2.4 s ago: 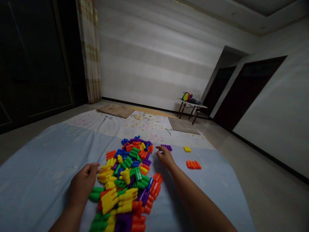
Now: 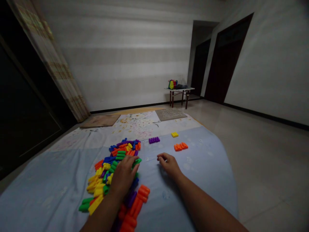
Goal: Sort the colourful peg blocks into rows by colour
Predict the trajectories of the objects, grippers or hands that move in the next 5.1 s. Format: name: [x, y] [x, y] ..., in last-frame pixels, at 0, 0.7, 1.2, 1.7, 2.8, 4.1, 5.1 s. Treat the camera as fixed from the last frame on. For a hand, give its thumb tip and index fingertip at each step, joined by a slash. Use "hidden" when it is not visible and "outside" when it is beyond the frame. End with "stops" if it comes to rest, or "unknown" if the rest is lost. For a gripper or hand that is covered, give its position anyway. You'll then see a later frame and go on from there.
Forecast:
green three-peg block: [137, 162] [150, 173] [151, 171] [152, 169] [155, 157] stops
green two-peg block: hidden hidden hidden hidden hidden [150, 175] [159, 171]
left hand: [139, 164]/[140, 159] [146, 179]/[150, 167] [147, 177]/[150, 167] [149, 174]/[151, 164] [140, 155]/[138, 151] [153, 175]/[148, 175] [160, 178]/[157, 171]
right hand: [160, 158]/[157, 158] [170, 151]/[167, 149] [176, 147]/[178, 140] [177, 147]/[178, 141] [172, 159]/[169, 158] stops

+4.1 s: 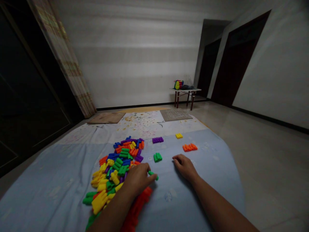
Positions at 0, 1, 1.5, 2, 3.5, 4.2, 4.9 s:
green two-peg block: [153, 175] [162, 171] [161, 167] [165, 167] stops
green two-peg block: hidden hidden hidden hidden [152, 172] [157, 168] [160, 169]
left hand: [155, 175]/[150, 174] [162, 179]/[159, 172] [160, 174]/[158, 168] [141, 165]/[139, 160] [152, 178]/[152, 168] [159, 173]/[156, 167] [139, 168]/[139, 164]
right hand: [175, 160]/[172, 159] [175, 160]/[172, 159] [175, 160]/[172, 159] [175, 161]/[172, 160] [179, 160]/[177, 160] stops

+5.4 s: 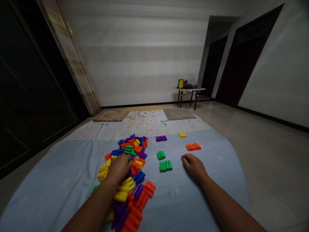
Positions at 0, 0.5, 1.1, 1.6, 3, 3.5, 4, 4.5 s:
green two-peg block: hidden hidden hidden hidden [131, 150] [132, 156] [133, 160] [152, 168]
left hand: [131, 163]/[130, 164] [151, 161]/[152, 161] [152, 174]/[155, 163] [158, 171]/[160, 160] [127, 151]/[130, 148] [130, 157]/[133, 157] [135, 165]/[138, 157] [146, 174]/[157, 166]

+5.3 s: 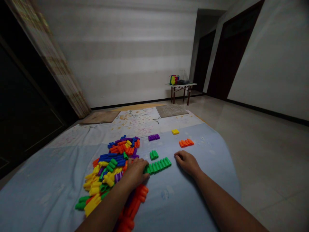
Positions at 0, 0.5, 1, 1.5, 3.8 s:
left hand: [148, 176]/[149, 167] [151, 175]/[152, 167] [151, 169]/[150, 157] [122, 171]/[124, 167] [115, 164]/[111, 162]

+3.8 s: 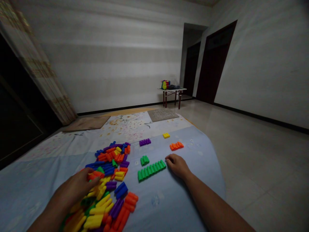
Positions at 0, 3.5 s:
orange two-peg block: [96, 175] [173, 146]
left hand: [103, 174]/[99, 172] [59, 198]/[67, 197]
right hand: [168, 160]/[165, 160] [177, 148]/[177, 144]

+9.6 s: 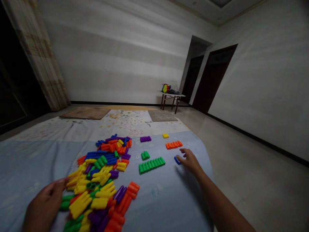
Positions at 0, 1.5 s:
right hand: [177, 157]/[178, 151] [139, 186]/[134, 178]

